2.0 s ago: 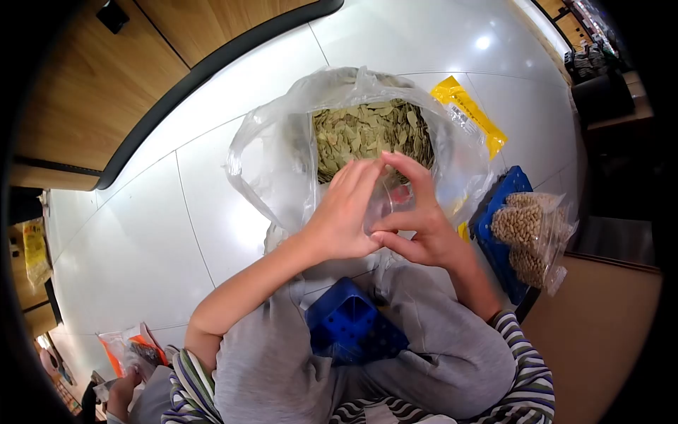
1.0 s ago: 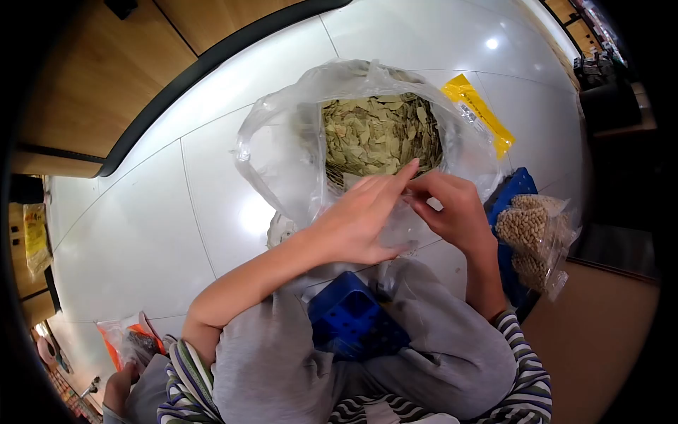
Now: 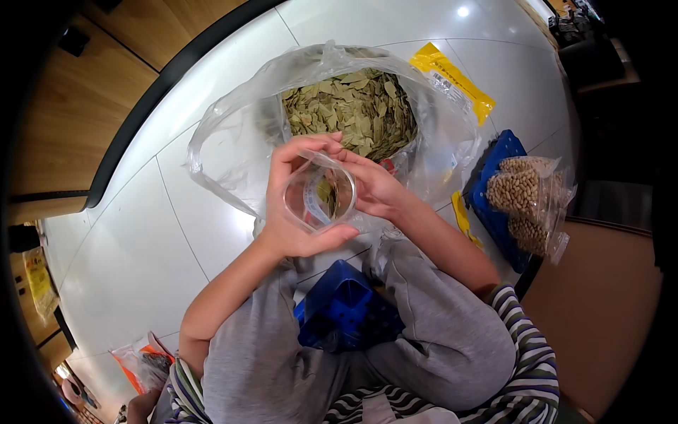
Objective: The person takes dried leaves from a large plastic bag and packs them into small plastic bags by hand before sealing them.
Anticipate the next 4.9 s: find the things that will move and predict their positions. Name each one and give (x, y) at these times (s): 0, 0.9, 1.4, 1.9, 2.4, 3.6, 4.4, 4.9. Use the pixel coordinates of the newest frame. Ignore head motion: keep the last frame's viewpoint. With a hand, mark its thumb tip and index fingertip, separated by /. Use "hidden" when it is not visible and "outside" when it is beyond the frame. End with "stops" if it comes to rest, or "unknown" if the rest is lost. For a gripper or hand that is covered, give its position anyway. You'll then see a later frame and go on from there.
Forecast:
small clear plastic zip bag: (321, 195) (306, 155) (316, 161) (325, 162) (324, 161) (342, 167) (313, 154) (316, 157)
bunch of dried bay leaves: hidden hidden (351, 122) (354, 138) (339, 148) (339, 161) hidden hidden
left hand: (355, 235)/(320, 141) (332, 177)/(290, 122) (332, 181)/(295, 124) (333, 182)/(305, 130) (334, 182)/(305, 130) (349, 190)/(324, 138) (337, 170)/(288, 121) (339, 176)/(292, 126)
right hand: (337, 161)/(327, 159) (317, 144)/(330, 136) (353, 119)/(359, 122) (365, 142)/(365, 127) (348, 142)/(342, 124) (358, 166)/(358, 145) (339, 224)/(335, 219) (341, 225)/(337, 220)

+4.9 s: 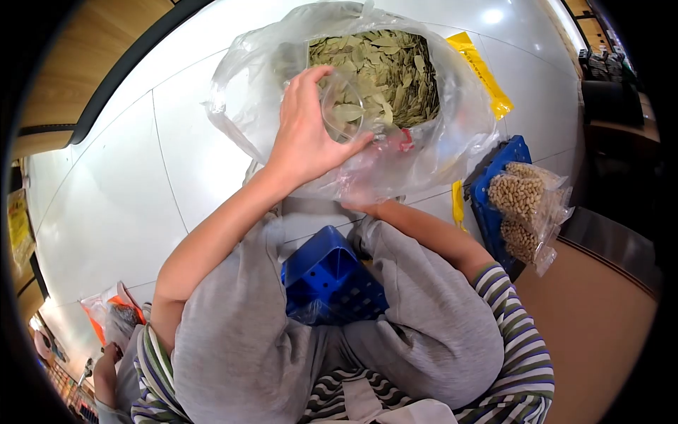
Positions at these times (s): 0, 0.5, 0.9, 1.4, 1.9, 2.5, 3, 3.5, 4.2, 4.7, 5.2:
small clear plastic zip bag: (343, 107) (346, 111) (362, 124) (356, 117) (339, 114) (342, 121) (337, 117) (339, 109) (345, 116) (347, 120) (340, 120)
bunch of dried bay leaves: hidden hidden hidden hidden hidden (369, 93) (399, 82) (392, 100) hidden hidden hidden
left hand: (363, 134)/(325, 67) (362, 140)/(330, 73) (375, 159)/(354, 84) (385, 163)/(348, 78) (368, 132)/(319, 64) (367, 147)/(331, 75) (364, 143)/(324, 79) (364, 133)/(321, 73) (373, 145)/(336, 81) (369, 145)/(339, 82) (364, 147)/(330, 84)
right hand: (339, 190)/(336, 184) (342, 234)/(339, 233) (415, 145)/(415, 124) (392, 140)/(393, 112) (385, 98)/(392, 91) (369, 97)/(375, 87) (393, 81)/(396, 77) (407, 113)/(399, 91) (409, 77)/(409, 73) (375, 101)/(381, 92) (379, 94)/(383, 90)

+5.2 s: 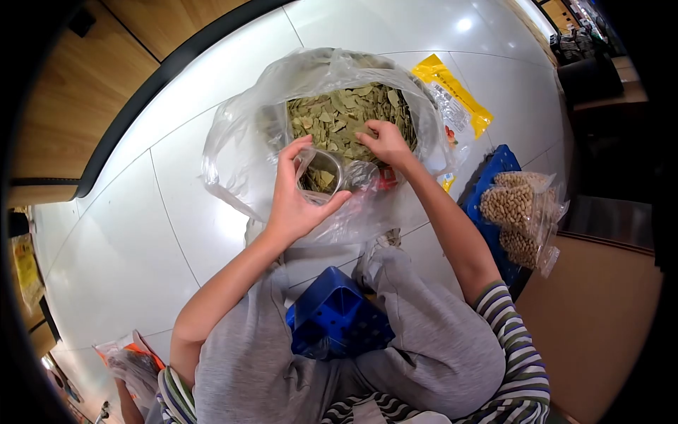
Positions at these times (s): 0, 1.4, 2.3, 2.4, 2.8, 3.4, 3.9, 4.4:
small clear plastic zip bag: (320, 174) hidden (333, 177) (330, 178) (338, 185) (313, 167) (319, 171) (316, 176)
bunch of dried bay leaves: (357, 134) (331, 170) (330, 174) hidden hidden hidden hidden hidden
right hand: (357, 137)/(361, 133) (340, 171)/(341, 157) (348, 177)/(344, 170) (341, 186)/(335, 181) (352, 200)/(338, 192) (361, 151)/(370, 130) (356, 129)/(366, 104) (378, 114)/(382, 105)

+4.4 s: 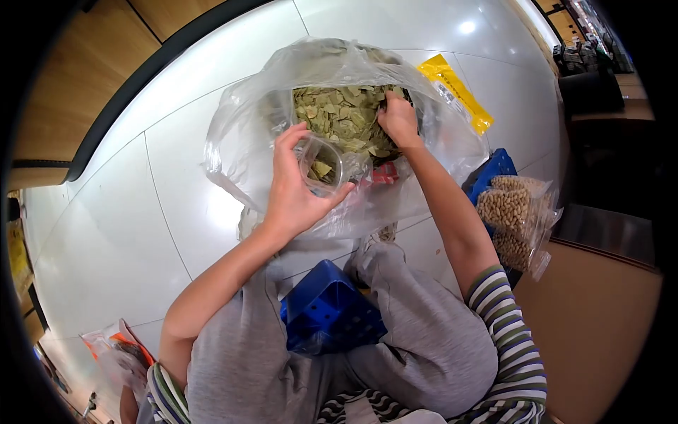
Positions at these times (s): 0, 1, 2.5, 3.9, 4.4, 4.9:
small clear plastic zip bag: (322, 166) hidden (328, 158) (342, 162) stops
bunch of dried bay leaves: (381, 106) (349, 131) (352, 149) (344, 157) (347, 160) (345, 172)
right hand: (383, 109)/(387, 100) (347, 133)/(347, 127) (367, 148)/(369, 129) (364, 148)/(370, 139) (361, 155)/(366, 146) (350, 181)/(348, 173)

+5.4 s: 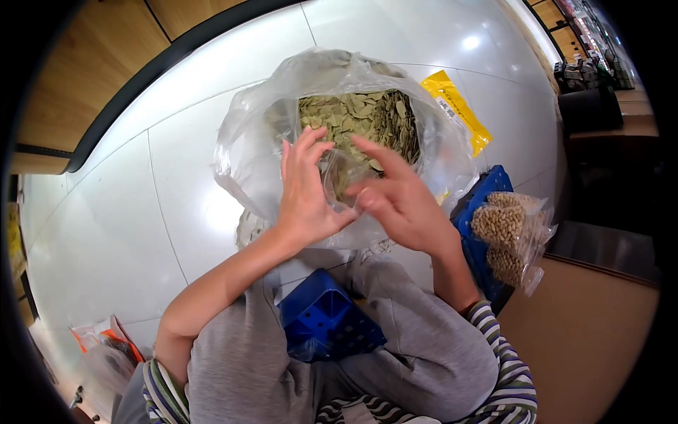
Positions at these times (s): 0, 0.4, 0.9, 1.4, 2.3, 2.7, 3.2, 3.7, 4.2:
small clear plastic zip bag: (341, 178) (343, 183) (309, 163) (308, 150) (331, 145) (355, 190) (332, 148) (335, 166) (348, 184)
left hand: (359, 200)/(331, 142) (365, 204)/(340, 144) (313, 173)/(300, 96) (323, 193)/(211, 86) (309, 176)/(271, 104) (340, 211)/(346, 161) (343, 213)/(296, 156) (348, 229)/(328, 199) (337, 225)/(313, 220)
right hand: (361, 199)/(357, 192) (342, 209)/(344, 184) (414, 157)/(395, 114) (368, 161)/(359, 134) (373, 149)/(370, 125) (375, 154)/(350, 143) (375, 154)/(353, 148) (377, 148)/(369, 152) (378, 150)/(361, 157)

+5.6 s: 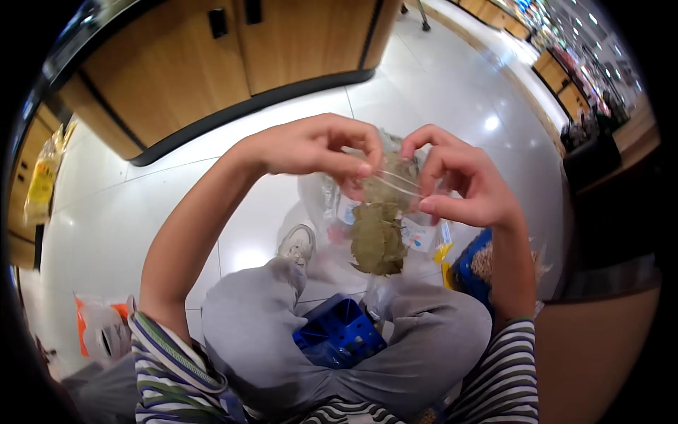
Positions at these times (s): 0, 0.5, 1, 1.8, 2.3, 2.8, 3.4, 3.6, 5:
small clear plastic zip bag: (379, 217) (416, 110) (343, 68) (341, 97) (356, 108) (375, 158) (383, 138) (381, 140) (375, 146)
left hand: (368, 177)/(369, 175) (447, 185)/(410, 60) (304, 15)/(389, 48) (315, 17)/(410, 70) (344, 55)/(369, 62) (342, 132)/(351, 136) (330, 120)/(340, 139) (338, 128)/(336, 147) (315, 128)/(316, 116)
right hand: (422, 203)/(431, 196) (442, 77)/(451, 87) (453, 39)/(444, 24) (402, 49)/(399, 61) (399, 62)/(393, 63) (379, 110)/(378, 115) (409, 89)/(401, 99) (410, 94)/(403, 104) (407, 118)/(406, 127)

